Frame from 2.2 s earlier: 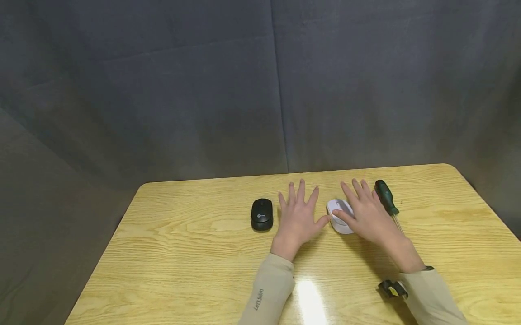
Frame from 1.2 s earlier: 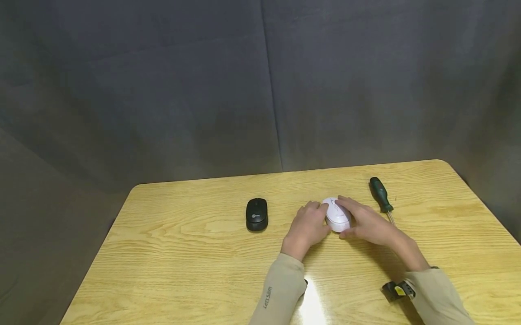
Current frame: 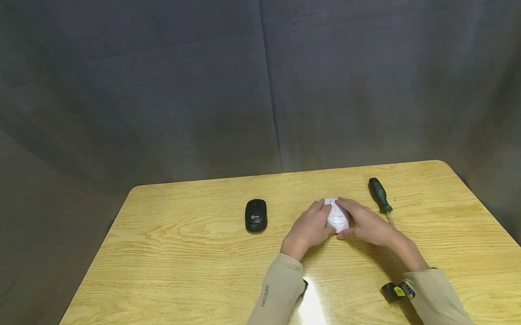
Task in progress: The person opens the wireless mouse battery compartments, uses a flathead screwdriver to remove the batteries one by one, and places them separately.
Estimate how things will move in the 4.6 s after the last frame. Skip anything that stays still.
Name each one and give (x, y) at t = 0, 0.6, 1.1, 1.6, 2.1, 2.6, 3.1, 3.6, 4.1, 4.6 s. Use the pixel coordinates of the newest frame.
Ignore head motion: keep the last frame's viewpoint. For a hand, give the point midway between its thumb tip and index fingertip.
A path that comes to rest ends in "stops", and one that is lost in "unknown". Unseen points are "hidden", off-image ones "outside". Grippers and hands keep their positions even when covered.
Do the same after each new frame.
left hand: (330, 213) (329, 212) (329, 213) (325, 211) (330, 203) (331, 194) (331, 195) (330, 193) (329, 195) (328, 196)
right hand: (332, 214) (332, 213) (333, 214) (333, 212) (337, 200) (339, 190) (338, 190) (339, 189) (338, 191) (337, 193)

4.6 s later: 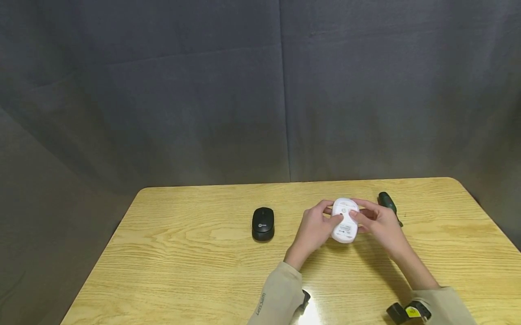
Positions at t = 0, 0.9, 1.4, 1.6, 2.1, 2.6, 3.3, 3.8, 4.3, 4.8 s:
white wireless mouse: (345, 220) (343, 223) (341, 222) (344, 224) (345, 226) (341, 221) (335, 213) stops
white battery cover: (350, 206) (348, 208) (346, 208) (352, 203) (365, 196) (367, 200) (362, 218) (359, 228) stops
black and copper battery: hidden hidden hidden (351, 223) (353, 222) (348, 215) (340, 205) stops
left hand: (337, 207) (334, 209) (333, 208) (336, 210) (337, 212) (332, 205) (324, 199) stops
right hand: (346, 204) (345, 205) (341, 207) (345, 206) (355, 204) (362, 200) (359, 212) (356, 223) stops

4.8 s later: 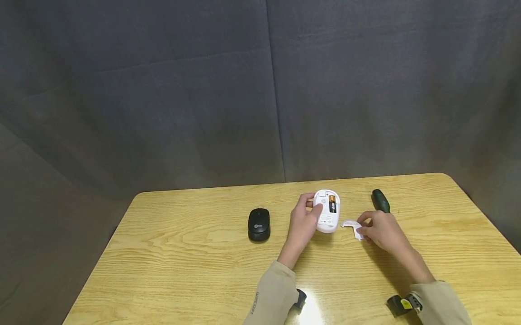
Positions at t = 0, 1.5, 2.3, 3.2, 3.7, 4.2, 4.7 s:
green-handled flathead screwdriver: (384, 205) (384, 205) (391, 225) (386, 218) (383, 206) (384, 193) (387, 191)
right hand: (353, 224) (383, 212) (381, 219) (378, 207) (374, 196) (384, 187) (389, 180)

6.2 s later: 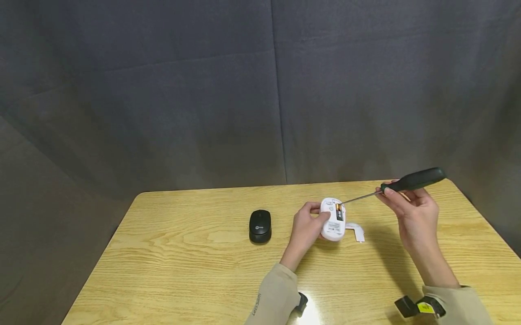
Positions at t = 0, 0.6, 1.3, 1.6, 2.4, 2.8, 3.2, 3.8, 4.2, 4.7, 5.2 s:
green-handled flathead screwdriver: (380, 190) (374, 193) (369, 195) (367, 195) (371, 194) (368, 194) (365, 196) (371, 193) (375, 192) (381, 193) (382, 194)
black and copper battery: (339, 212) (338, 212) (340, 214) (339, 212) (338, 212) (336, 213) (339, 216) (343, 217) (343, 221) stops
right hand: (382, 184) (376, 186) (369, 189) (367, 192) (372, 188) (369, 190) (365, 191) (366, 187) (371, 185) (377, 185) (378, 185)

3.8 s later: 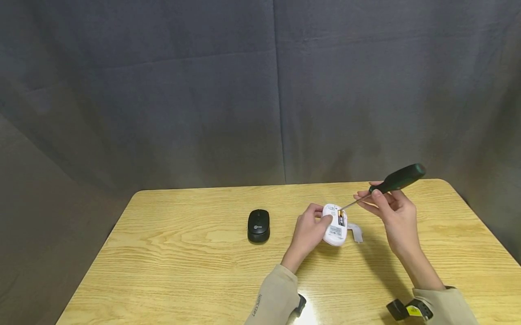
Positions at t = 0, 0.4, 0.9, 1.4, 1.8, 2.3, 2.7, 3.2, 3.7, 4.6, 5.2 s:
white wireless mouse: (335, 225) (335, 227) (335, 228) (334, 228) (334, 227) (325, 220) stops
green-handled flathead screwdriver: (370, 194) (373, 193) (380, 194) (380, 195) (381, 196) (381, 201) (377, 203) (380, 213) (383, 221) (390, 234) (397, 236)
black and copper battery: (341, 218) (341, 221) (341, 223) (340, 224) (339, 223) (331, 215) stops
left hand: (327, 210) (328, 211) (328, 211) (327, 210) (325, 209) (317, 204) stops
right hand: (365, 187) (370, 186) (376, 185) (377, 186) (378, 188) (373, 192) (369, 194) (370, 200) (370, 211) (375, 224) (380, 224)

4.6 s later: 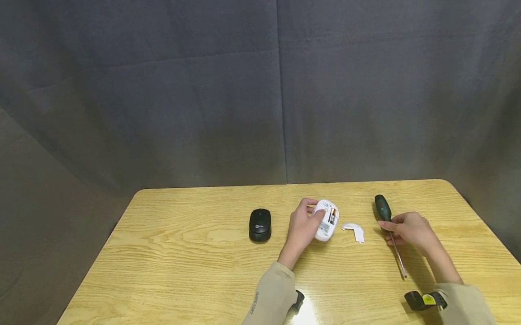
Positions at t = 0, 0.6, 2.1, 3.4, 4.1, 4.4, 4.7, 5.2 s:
white wireless mouse: (327, 221) (327, 221) (333, 223) (334, 225) (332, 222) (332, 223) (332, 225) (337, 225)
black and copper battery: (332, 216) (333, 216) (339, 217) (340, 218) (339, 214) (339, 217) (338, 220) (343, 220)
right hand: (377, 224) (382, 224) (344, 205) (338, 210) (338, 204) (339, 206) (341, 207) (345, 206)

